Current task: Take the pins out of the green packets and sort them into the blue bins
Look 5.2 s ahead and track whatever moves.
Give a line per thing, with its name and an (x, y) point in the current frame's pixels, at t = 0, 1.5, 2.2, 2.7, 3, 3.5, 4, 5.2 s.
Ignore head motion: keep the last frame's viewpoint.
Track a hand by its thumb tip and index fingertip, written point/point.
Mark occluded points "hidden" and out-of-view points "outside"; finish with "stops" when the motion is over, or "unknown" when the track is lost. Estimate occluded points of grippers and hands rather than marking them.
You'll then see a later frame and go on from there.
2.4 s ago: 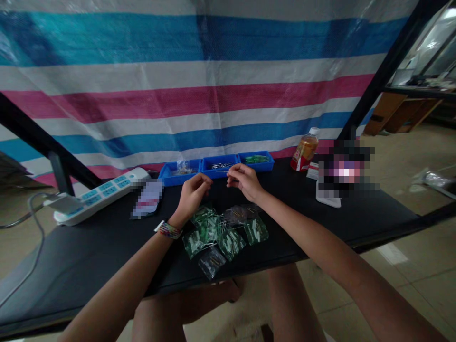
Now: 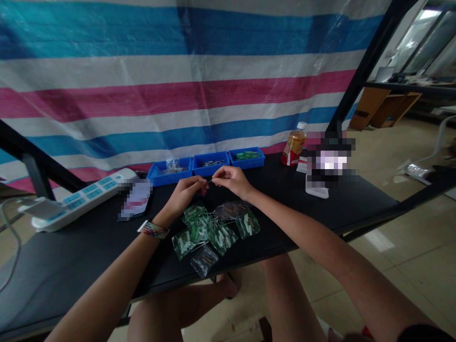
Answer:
green packet of pins: (194, 214) (194, 214) (195, 213) (209, 178) (207, 176) (207, 177) (207, 177) (239, 157)
left hand: (207, 181)/(207, 188) (206, 180)/(203, 185) (200, 182)/(200, 184) (210, 184)/(205, 180) (208, 181)/(201, 181) (209, 179)/(204, 180) (202, 176)/(200, 191) (207, 182)/(205, 181)
right hand: (209, 182)/(214, 179) (214, 179)/(218, 177) (200, 214)/(195, 209) (211, 174)/(215, 179) (208, 181)/(215, 179) (209, 176)/(212, 179) (211, 177)/(208, 175) (244, 161)/(240, 157)

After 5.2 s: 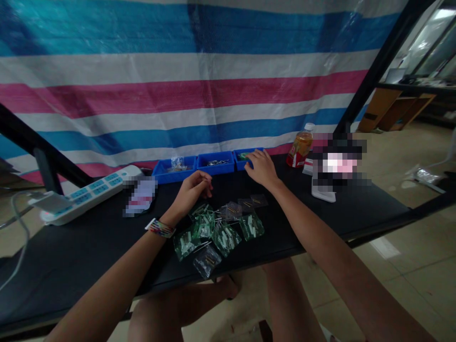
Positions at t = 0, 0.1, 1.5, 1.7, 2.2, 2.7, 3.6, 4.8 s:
small bunch of metal pins: hidden hidden (238, 177) (237, 178) (223, 184) (218, 183) hidden hidden
left hand: (212, 181)/(210, 180) (213, 183)/(212, 181) (219, 192)/(221, 194) (219, 191)/(221, 187) (220, 184)/(217, 180) (211, 177)/(206, 197) (181, 167)/(178, 164) (214, 187)/(212, 193)
right hand: (249, 161)/(245, 157) (246, 165)/(244, 159) (236, 182)/(237, 177) (235, 183)/(236, 179) (217, 183)/(223, 178) (215, 182)/(218, 181) (214, 209)/(208, 209) (227, 188)/(224, 188)

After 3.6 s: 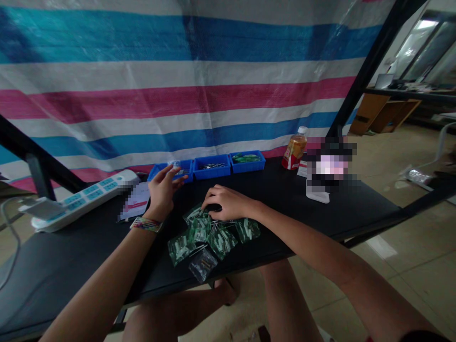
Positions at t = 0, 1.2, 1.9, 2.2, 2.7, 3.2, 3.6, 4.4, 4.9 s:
metal pin: hidden hidden hidden hidden hidden hidden (223, 196) (213, 185) (213, 178)
left hand: (177, 171)/(174, 168) (210, 190)/(209, 196) (210, 187)/(206, 187) (210, 187)/(206, 187) (205, 186)/(202, 183) (206, 189)/(205, 185) (207, 188)/(206, 186) (212, 186)/(205, 188) (210, 186)/(203, 182)
right hand: (210, 212)/(204, 212) (223, 191)/(220, 192) (216, 184)/(220, 181) (217, 184)/(221, 182) (224, 174)/(220, 168) (230, 202)/(228, 200) (227, 196)/(223, 196) (214, 182)/(218, 181) (219, 179)/(222, 175)

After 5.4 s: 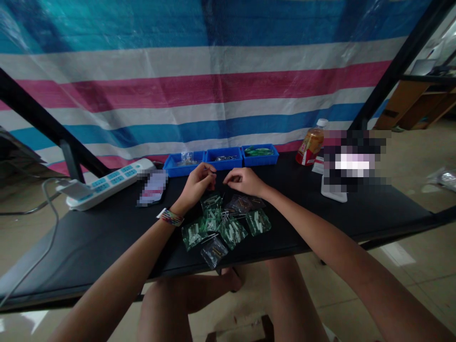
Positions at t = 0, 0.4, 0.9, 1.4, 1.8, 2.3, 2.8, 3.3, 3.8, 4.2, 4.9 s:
green packet of pins: (212, 203) (212, 203) (212, 203) (212, 203) (212, 203) (212, 203) (212, 203) (212, 203) (217, 196) (222, 176) (222, 175)
metal pin: hidden (223, 195) (225, 179) (224, 176) (224, 176) (223, 174) (226, 173) hidden hidden hidden hidden
left hand: (217, 176)/(214, 172) (218, 178)/(218, 175) (227, 183)/(224, 181) (227, 180)/(218, 179) (228, 180)/(220, 179) (222, 172)/(218, 183) (224, 176)/(217, 178) (210, 169)/(209, 170) (215, 176)/(213, 172) (224, 177)/(220, 174) (219, 171)/(215, 177)
right hand: (230, 183)/(225, 183) (230, 192)/(229, 194) (225, 180)/(226, 177) (225, 173)/(227, 170) (224, 174)/(228, 175) (226, 176)/(229, 172) (230, 172)/(233, 170) (227, 177)/(222, 176) (224, 191)/(221, 188) (224, 175)/(229, 169) (223, 175)/(225, 171)

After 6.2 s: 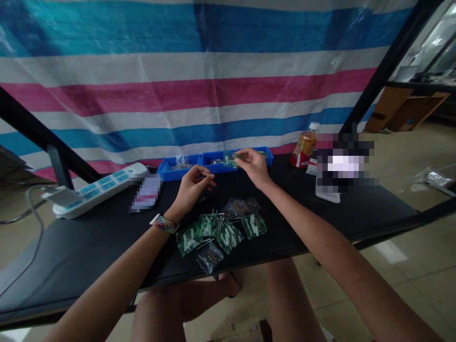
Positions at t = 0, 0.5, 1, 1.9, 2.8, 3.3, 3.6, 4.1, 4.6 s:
green packet of pins: (231, 160) (245, 157) (253, 153) stops
left hand: (216, 177)/(208, 175) (210, 177)/(208, 176) (200, 173)/(199, 173) (214, 177)/(213, 186) (213, 179)/(211, 183) (216, 177)/(212, 185) (217, 179)/(212, 182) (212, 175)/(207, 179) (211, 177)/(209, 179)
right hand: (236, 160)/(236, 156) (246, 160)/(244, 154) (203, 201)/(202, 202) (221, 180)/(223, 179) (223, 178)/(225, 178) (222, 176)/(225, 176) (223, 176)/(225, 176) (225, 168)/(229, 168) (224, 174)/(222, 177)

